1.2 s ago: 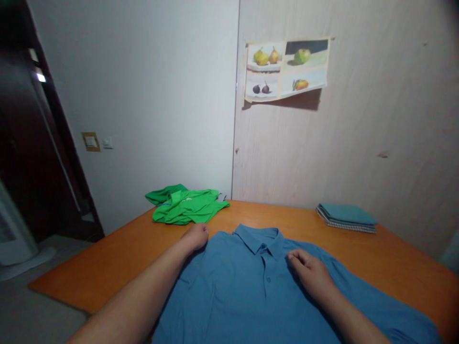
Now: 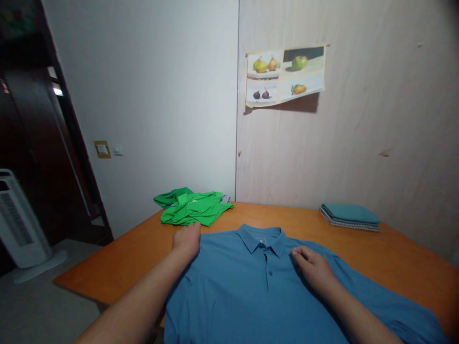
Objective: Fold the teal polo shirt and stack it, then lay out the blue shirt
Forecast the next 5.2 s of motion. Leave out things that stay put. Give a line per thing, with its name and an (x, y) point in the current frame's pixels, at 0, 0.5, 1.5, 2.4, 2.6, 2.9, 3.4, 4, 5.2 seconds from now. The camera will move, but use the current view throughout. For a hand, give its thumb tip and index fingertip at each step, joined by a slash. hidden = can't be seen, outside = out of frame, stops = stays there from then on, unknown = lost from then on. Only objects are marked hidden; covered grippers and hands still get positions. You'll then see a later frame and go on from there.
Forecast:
left hand: (199, 235)/(200, 232) (243, 239)/(241, 238) (276, 233)/(274, 236) (268, 264)/(270, 258) (266, 264)/(269, 258) (264, 263)/(269, 258) (259, 260)/(264, 258) (266, 255)/(276, 258) (264, 256)/(268, 258)
right hand: (293, 252)/(294, 261) (294, 251)/(294, 260) (295, 250)/(293, 257) (295, 250)/(294, 259) (295, 253)/(294, 259) (289, 254)/(290, 257) (272, 257)/(275, 259) (268, 256)/(278, 262) (274, 256)/(276, 258)

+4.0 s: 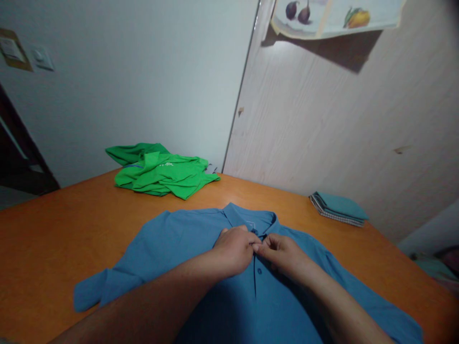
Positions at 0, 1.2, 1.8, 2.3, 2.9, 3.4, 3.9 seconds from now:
left hand: (253, 246)/(263, 249) (250, 246)/(255, 248) (253, 242)/(257, 247) (253, 244)/(258, 248) (251, 247)/(254, 243) (256, 247)/(253, 232) (257, 248)/(253, 233)
right hand: (255, 247)/(265, 254) (262, 248)/(264, 250) (264, 245)/(265, 249) (264, 250)/(263, 249) (259, 251)/(262, 251) (257, 249)/(261, 251) (260, 246)/(262, 249)

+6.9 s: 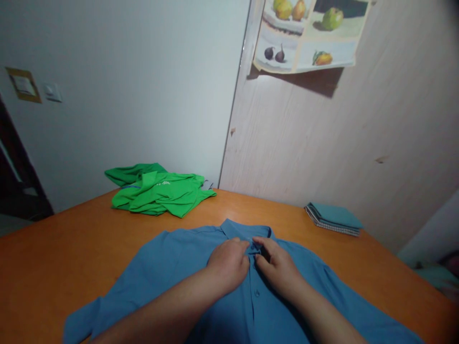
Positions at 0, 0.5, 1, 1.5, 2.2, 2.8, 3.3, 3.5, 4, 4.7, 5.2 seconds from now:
blue polo shirt: (254, 312) (252, 310) (250, 303) (250, 294) (251, 302) (250, 303) (249, 303) (250, 306) (245, 303) (247, 305) (248, 311)
left hand: (244, 257)/(251, 247) (247, 256)/(251, 255) (243, 259)/(245, 263) (244, 262)/(250, 262) (241, 256)/(246, 238) (245, 257)/(247, 263) (243, 255)/(248, 244) (243, 254)/(251, 245) (242, 248)/(248, 249) (245, 248)/(249, 249) (250, 249)/(250, 250)
right hand: (260, 257)/(252, 240) (257, 255)/(249, 246) (256, 251)/(252, 251) (255, 249)/(251, 251) (256, 248)/(252, 251) (256, 250)/(251, 251) (255, 250)/(252, 252) (260, 255)/(254, 246) (261, 251)/(258, 247) stops

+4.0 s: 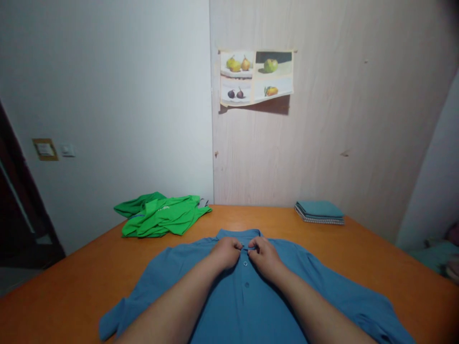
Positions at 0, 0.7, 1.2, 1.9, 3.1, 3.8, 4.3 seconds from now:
blue polo shirt: (245, 302) (246, 303) (247, 307) (248, 308) stops

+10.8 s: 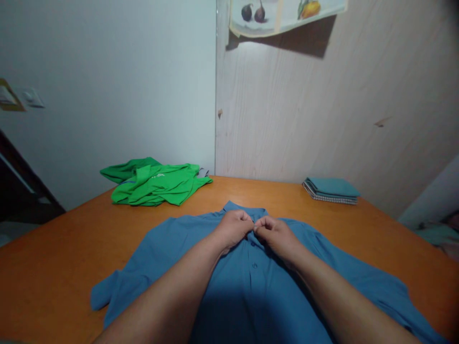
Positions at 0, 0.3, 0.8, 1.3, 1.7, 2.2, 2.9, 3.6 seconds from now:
left hand: (252, 227)/(251, 227) (250, 227)/(250, 226) (249, 229)/(248, 221) (248, 229)/(248, 219) (248, 228)/(246, 218) (248, 226)/(244, 216) (254, 229)/(248, 218) (240, 225)/(245, 218)
right hand: (255, 229)/(256, 231) (256, 230)/(256, 233) (254, 229)/(256, 230) (253, 227)/(256, 228) (254, 224)/(257, 226) (256, 225)/(258, 226) (254, 225)/(257, 231) (260, 220)/(260, 224)

